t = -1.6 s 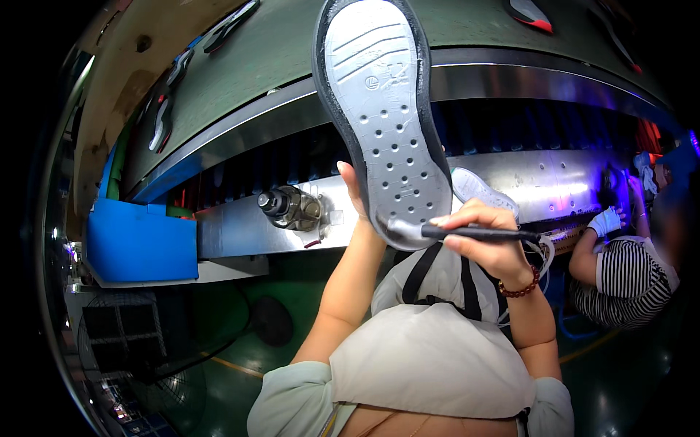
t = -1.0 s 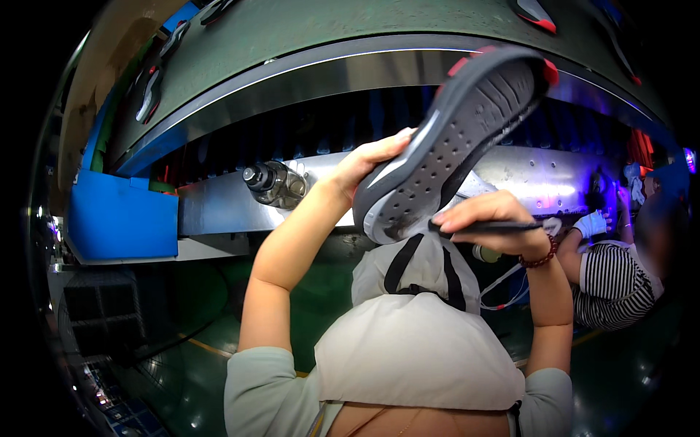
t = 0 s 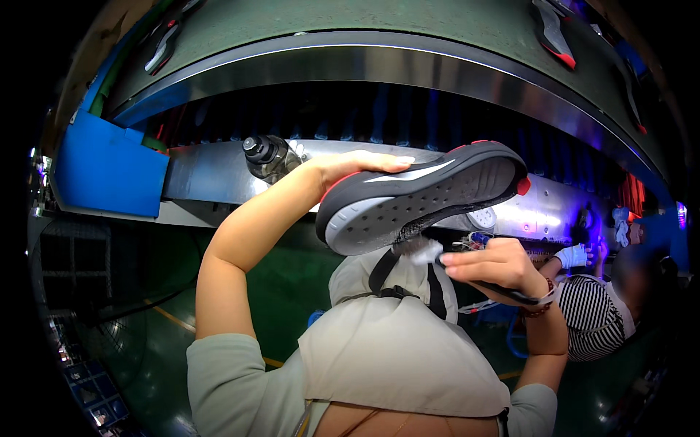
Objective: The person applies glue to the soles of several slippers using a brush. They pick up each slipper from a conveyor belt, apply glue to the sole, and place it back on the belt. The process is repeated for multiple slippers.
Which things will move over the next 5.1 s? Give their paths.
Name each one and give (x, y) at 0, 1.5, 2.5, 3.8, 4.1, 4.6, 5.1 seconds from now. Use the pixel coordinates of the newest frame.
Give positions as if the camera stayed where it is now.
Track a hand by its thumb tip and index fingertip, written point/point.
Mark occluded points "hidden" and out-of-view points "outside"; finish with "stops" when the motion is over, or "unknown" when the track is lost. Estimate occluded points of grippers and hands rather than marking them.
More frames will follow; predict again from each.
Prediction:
black-handled glue brush: (476, 273) (519, 226) (482, 198) (506, 289) (504, 261) (504, 213) (506, 226)
gray and black sole with red toe: (424, 197) hidden (415, 200) (246, 15) stops
gray and black sole with red toe: (552, 31) (552, 31) (552, 31) (554, 41) (592, 65) (468, 108) (488, 130)
right hand: (464, 279)/(458, 273) (503, 241)/(500, 230) (479, 190)/(481, 182) (511, 294)/(512, 287) (509, 262)/(508, 255) (509, 213)/(506, 205) (509, 223)/(507, 214)

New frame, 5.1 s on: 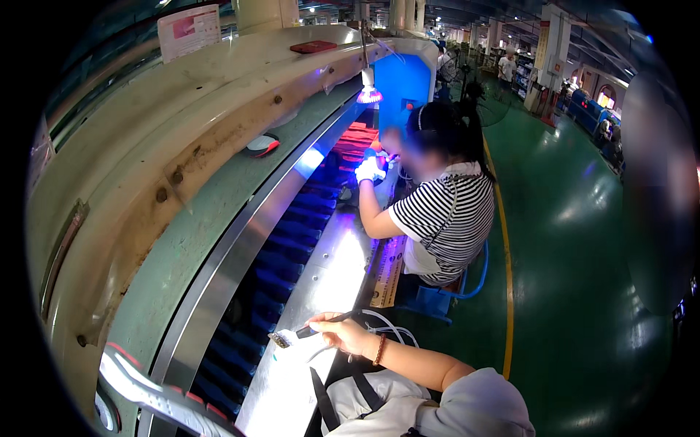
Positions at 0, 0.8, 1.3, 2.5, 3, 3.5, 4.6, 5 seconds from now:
black-handled glue brush: (317, 328) (251, 363) (231, 367) (249, 399) (265, 387) (287, 396) (255, 391) (258, 395)
gray and black sole with red toe: (164, 400) (243, 419) (252, 417) (208, 428) (177, 432) (159, 425) (155, 384) (156, 387)
left hand: (191, 414)/(184, 389) (218, 423)/(227, 383) (230, 424)/(241, 386) outside/(203, 386) outside/(167, 395) outside/(154, 391) (195, 424)/(194, 396) (187, 423)/(185, 393)
right hand: (314, 325)/(306, 324) (251, 367)/(242, 362) (227, 373)/(219, 368) (255, 410)/(242, 407) (274, 410)/(262, 408) (291, 404)/(277, 401) (264, 405)/(251, 400) (262, 400)/(249, 397)

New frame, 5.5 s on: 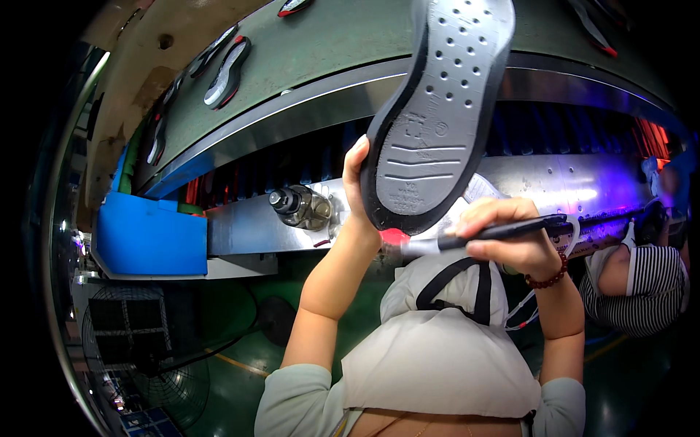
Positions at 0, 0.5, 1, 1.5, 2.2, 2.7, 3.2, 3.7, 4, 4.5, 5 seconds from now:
black-handled glue brush: (472, 236) (503, 240) (525, 229) (503, 197) (490, 264) (500, 202) (492, 233) (500, 232) (500, 227) (495, 227) (515, 246)
gray and black sole with red toe: (437, 115) (473, 189) (453, 195) (441, 191) (428, 187) (445, 191) (419, 164) (395, 143) (392, 139) (431, 122) (483, 172)
left hand: (363, 141)/(398, 127) (425, 163)/(450, 175) (392, 178)/(419, 182) (398, 167)/(446, 163) (382, 160)/(428, 151) (384, 161)/(440, 149) (350, 150)/(409, 120) (324, 142)/(371, 96) (319, 138)/(367, 92) (374, 167)/(425, 144) (439, 173)/(466, 176)
right hand: (473, 249)/(468, 232) (496, 255)/(487, 245) (513, 246)/(506, 237) (494, 207)/(492, 193) (469, 255)/(467, 246) (483, 219)/(478, 207) (484, 237)/(479, 223) (494, 244)/(493, 230) (495, 240)/(493, 226) (493, 235)/(490, 220) (505, 261)/(500, 250)

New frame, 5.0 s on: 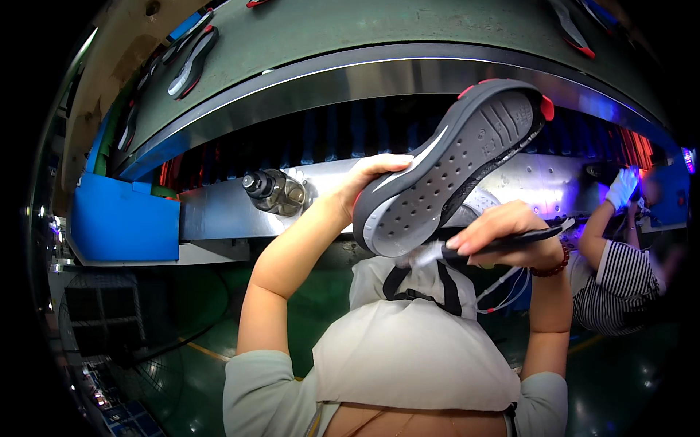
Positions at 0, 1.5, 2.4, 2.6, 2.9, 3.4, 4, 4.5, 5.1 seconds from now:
black-handled glue brush: (479, 246) (510, 208) (496, 183) (480, 236) (538, 220) (535, 260) (548, 235) (563, 224) (456, 148)
gray and black sole with red toe: (451, 166) (410, 181) (436, 190) (439, 181) (390, 21) (367, 13) stops
gray and black sole with red toe: (571, 27) (571, 27) (571, 27) (571, 27) (571, 27) (579, 46) (552, 57) (464, 130) (413, 195)
left hand: (400, 163)/(431, 168) (334, 166)/(371, 165) (402, 182)/(424, 186) (398, 167)/(423, 172) (378, 37)/(423, 32) (571, 54)/(561, 36) (478, 71)/(474, 60) (400, 173)/(442, 145) (361, 168)/(419, 162)
right hand: (467, 261)/(461, 248) (496, 232)/(495, 222) (491, 183)/(493, 174) (469, 232)/(469, 217) (549, 229)/(547, 217) (529, 260)/(537, 249) (553, 240)/(555, 230) (568, 230)/(569, 216) (456, 148)/(453, 137)

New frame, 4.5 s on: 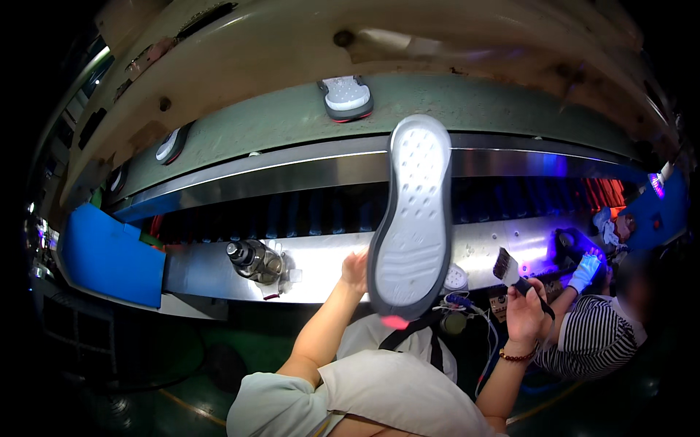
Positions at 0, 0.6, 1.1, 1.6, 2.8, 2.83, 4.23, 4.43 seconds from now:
black-handled glue brush: (524, 287) (415, 229) (357, 251) (384, 230) (423, 282) (419, 283) (396, 298) (408, 280)
gray and black sole with red toe: (412, 219) (374, 272) (357, 269) (357, 275) (324, 230) (323, 228) (356, 189) (358, 190)
left hand: (362, 254)/(404, 226) (329, 248)/(384, 242) (312, 243)/(351, 229) (304, 241)/(356, 227) (258, 218)/(316, 178) (257, 216)/(314, 177) (312, 229)/(347, 210) (310, 225)/(341, 208)
right hand: (529, 292)/(529, 279) (414, 230)/(412, 219) (351, 253)/(351, 240) (369, 245)/(366, 235) (407, 310)/(404, 298) (407, 306)/(405, 293) (392, 304)/(388, 291) (403, 291)/(398, 279)

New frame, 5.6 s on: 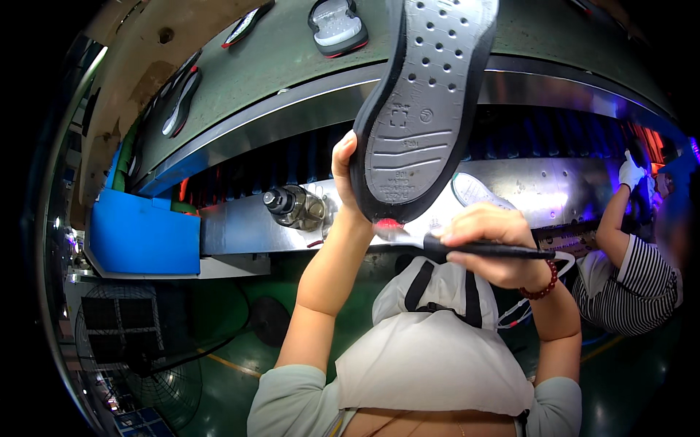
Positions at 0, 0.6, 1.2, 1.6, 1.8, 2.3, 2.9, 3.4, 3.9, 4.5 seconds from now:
black-handled glue brush: (465, 247) (497, 247) (509, 207) (499, 178) (497, 173) (467, 192) (478, 202) (486, 203) (502, 211) (505, 217)
gray and black sole with red toe: (424, 104) (472, 187) (452, 177) (443, 185) (446, 193) (449, 180) (445, 183) (426, 146) (408, 136) (412, 127)
left hand: (346, 140)/(379, 122) (420, 156)/(448, 162) (397, 155)/(425, 163) (393, 149)/(446, 148) (402, 153)/(459, 160) (407, 150)/(449, 148) (392, 150)/(447, 142) (361, 131)/(432, 108) (334, 124)/(402, 86) (341, 108)/(406, 81)
right hand: (454, 265)/(449, 249) (481, 262)/(473, 259) (504, 226)/(498, 217) (491, 183)/(488, 168) (492, 172)/(488, 163) (454, 187)/(455, 175) (470, 199)/(465, 188) (481, 217)/(476, 202) (491, 235)/(490, 221) (503, 229)/(499, 215)

